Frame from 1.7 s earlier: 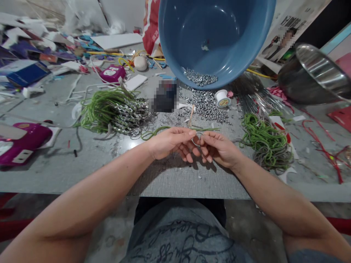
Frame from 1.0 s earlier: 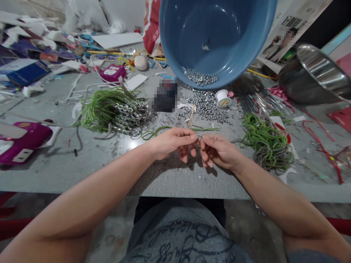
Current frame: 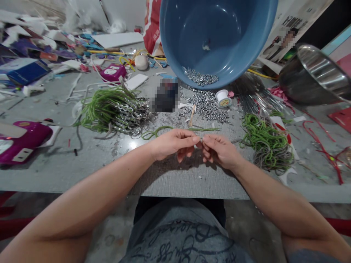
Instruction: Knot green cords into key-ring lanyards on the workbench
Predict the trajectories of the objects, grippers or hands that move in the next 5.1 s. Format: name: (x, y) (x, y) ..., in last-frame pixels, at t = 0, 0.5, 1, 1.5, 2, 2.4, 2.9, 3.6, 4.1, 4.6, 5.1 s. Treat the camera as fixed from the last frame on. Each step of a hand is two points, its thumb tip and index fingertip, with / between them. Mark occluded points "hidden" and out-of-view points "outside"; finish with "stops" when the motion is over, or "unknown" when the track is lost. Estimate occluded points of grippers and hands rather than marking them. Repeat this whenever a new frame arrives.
metal key ring: (200, 142) (196, 138) (195, 138) (195, 140) (199, 136) (199, 134) (200, 137) (201, 135) (187, 117) (195, 127) (171, 98)
green cord: (174, 129) (174, 129) (174, 129) (174, 129) (174, 129) (174, 129) (174, 129) (174, 129) (190, 129) (198, 129) (189, 114)
left hand: (202, 140)/(198, 150) (192, 140)/(192, 142) (193, 140)/(190, 141) (192, 139)/(187, 141) (195, 137)/(195, 128) (197, 135)/(193, 139) (203, 136)/(198, 146) (202, 139)/(201, 135) (186, 121)/(184, 124) (193, 129)/(189, 135) (176, 106)/(174, 112)
right hand: (203, 137)/(207, 150) (198, 139)/(196, 138) (197, 138)/(197, 141) (196, 140)/(198, 143) (199, 134)/(200, 137) (200, 135)/(202, 134) (204, 134)/(203, 137) (209, 134)/(206, 140) (200, 133)/(198, 131) (205, 130)/(204, 133) (221, 116)/(223, 120)

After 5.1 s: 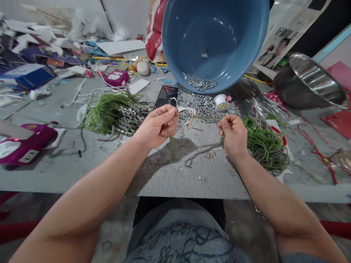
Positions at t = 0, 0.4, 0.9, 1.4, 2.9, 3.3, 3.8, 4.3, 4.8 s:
metal key ring: (173, 103) (166, 100) (172, 106) (157, 94) (165, 97) (195, 128) (199, 134) stops
green cord: (189, 118) (180, 114) (187, 122) (180, 119) (179, 118) (195, 140) (194, 141) (200, 139) (201, 140)
left hand: (178, 110)/(175, 115) (173, 107)/(171, 111) (179, 111)/(178, 116) (169, 101)/(164, 104) (173, 104)/(169, 109) (199, 132)/(192, 134) (196, 135)/(194, 140) (196, 142)/(198, 140) (197, 140)/(196, 144)
right hand: (220, 120)/(222, 123) (201, 141)/(196, 136) (196, 146)/(195, 153) (204, 140)/(206, 152) (204, 133)/(201, 144) (203, 139)/(198, 125) (200, 139)/(198, 131) (201, 134)/(203, 137) (200, 137)/(203, 139)

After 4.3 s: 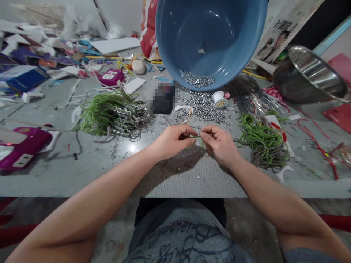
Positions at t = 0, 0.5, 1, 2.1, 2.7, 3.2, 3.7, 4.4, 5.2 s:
metal key ring: (196, 134) (196, 135) (159, 95) (148, 92) (171, 103) (198, 137) (184, 115) (178, 112) (168, 99)
green cord: (197, 137) (199, 138) (174, 115) (171, 117) (170, 129) (182, 148) (170, 142) (166, 141) (166, 132)
grey cord: (195, 157) (195, 157) (195, 157) (195, 157) (204, 156) (203, 141) (197, 129) (199, 115) (189, 129)
left hand: (194, 141)/(196, 139) (194, 139)/(194, 142) (162, 99)/(160, 108) (146, 96)/(154, 103) (172, 109)/(167, 117) (199, 138)/(190, 145) (182, 119)/(174, 125) (176, 115)/(168, 120) (170, 106)/(163, 114)
right hand: (199, 133)/(201, 136) (198, 136)/(201, 138) (198, 134)/(198, 140) (205, 129)/(207, 135) (216, 155)/(215, 151) (199, 142)/(201, 145) (209, 131)/(211, 140) (242, 108)/(242, 124) (207, 134)/(204, 136)

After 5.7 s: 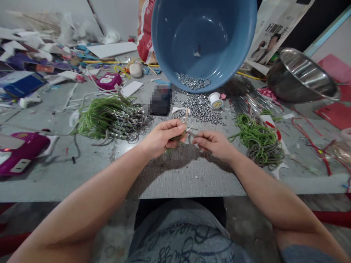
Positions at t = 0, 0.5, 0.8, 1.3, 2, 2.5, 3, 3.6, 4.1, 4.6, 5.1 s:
metal key ring: (188, 126) (183, 118) (184, 119) (183, 124) (180, 118) (190, 136) (193, 132) (193, 134) (186, 125) (191, 131) (192, 134)
green cord: (174, 140) (171, 137) (171, 140) (171, 143) (172, 141) (183, 144) (183, 149) (188, 148) (179, 146) (200, 133) (202, 133)
grey cord: (191, 137) (200, 124) (201, 125) (202, 127) (206, 140) (193, 140) (194, 136) (195, 141) (190, 146) (189, 148) (189, 152)
left hand: (189, 128)/(180, 134) (184, 124)/(175, 130) (186, 125)/(177, 131) (186, 126)/(182, 131) (180, 122)/(175, 132) (188, 132)/(186, 140) (193, 135)/(191, 145) (191, 136)/(191, 145) (187, 127)/(185, 132) (195, 134)/(185, 137) (192, 138)/(187, 141)
right hand: (194, 140)/(193, 145) (231, 116)/(228, 128) (229, 119)/(224, 131) (236, 113)/(232, 131) (234, 112)/(229, 125) (194, 142)/(184, 135) (195, 140)/(186, 130) (193, 145)/(185, 132) (193, 141)/(186, 135) (196, 139)/(196, 116) (198, 140)/(195, 136)

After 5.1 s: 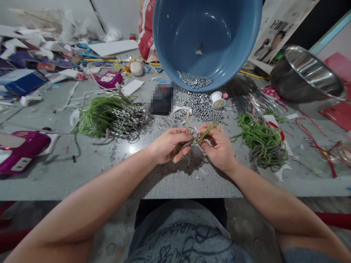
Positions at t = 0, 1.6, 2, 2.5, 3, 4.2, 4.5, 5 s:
metal key ring: (194, 134) (197, 142) (196, 138) (196, 136) (193, 131) (182, 120) stops
green cord: (204, 133) (196, 149) (196, 145) (197, 141) (196, 136) (191, 131) stops
left hand: (193, 138)/(188, 141) (199, 145)/(187, 151) (200, 139)/(191, 148) (201, 136)/(192, 144) (195, 130)/(189, 138) (183, 123)/(179, 131) (182, 121)/(177, 129) (184, 119)/(177, 127)
right hand: (199, 140)/(196, 136) (191, 156)/(199, 163) (191, 149)/(194, 156) (187, 148)/(193, 154) (191, 144)/(192, 147) (191, 155)/(193, 158) (188, 163)/(192, 166) (187, 167)/(193, 169)

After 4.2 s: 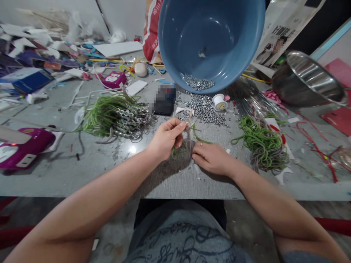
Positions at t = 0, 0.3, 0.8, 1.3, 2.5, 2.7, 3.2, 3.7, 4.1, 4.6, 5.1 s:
metal key ring: (185, 121) (183, 119) (185, 119) (161, 102) (192, 129) (193, 129) (191, 113) (190, 110) (189, 111) (186, 125) (187, 128)
green cord: (194, 131) (193, 131) (195, 131) (167, 115) (191, 139) (192, 139) (188, 131) (189, 136) (190, 132) (189, 143) (192, 134)
grey cord: (190, 148) (188, 154) (189, 155) (172, 138) (191, 144) (192, 144) (188, 126) (182, 138) (180, 142) (181, 147) (188, 149)
left hand: (187, 124)/(182, 131) (186, 122)/(180, 130) (188, 120)/(181, 128) (164, 100)/(159, 112) (194, 130)/(189, 137) (195, 130)/(190, 139) (188, 130)/(186, 126) (208, 204)/(208, 181) (185, 120)/(182, 110) (183, 133)/(185, 124) (171, 142)/(180, 136)
right hand: (193, 156)/(195, 159) (190, 164)/(194, 167) (189, 168)/(195, 170) (206, 148)/(200, 144) (190, 135)/(190, 130) (194, 131)/(195, 134) (191, 108)/(197, 118) (191, 105)/(196, 116) (190, 107)/(195, 117) (189, 126)/(195, 136) (203, 151)/(208, 155)

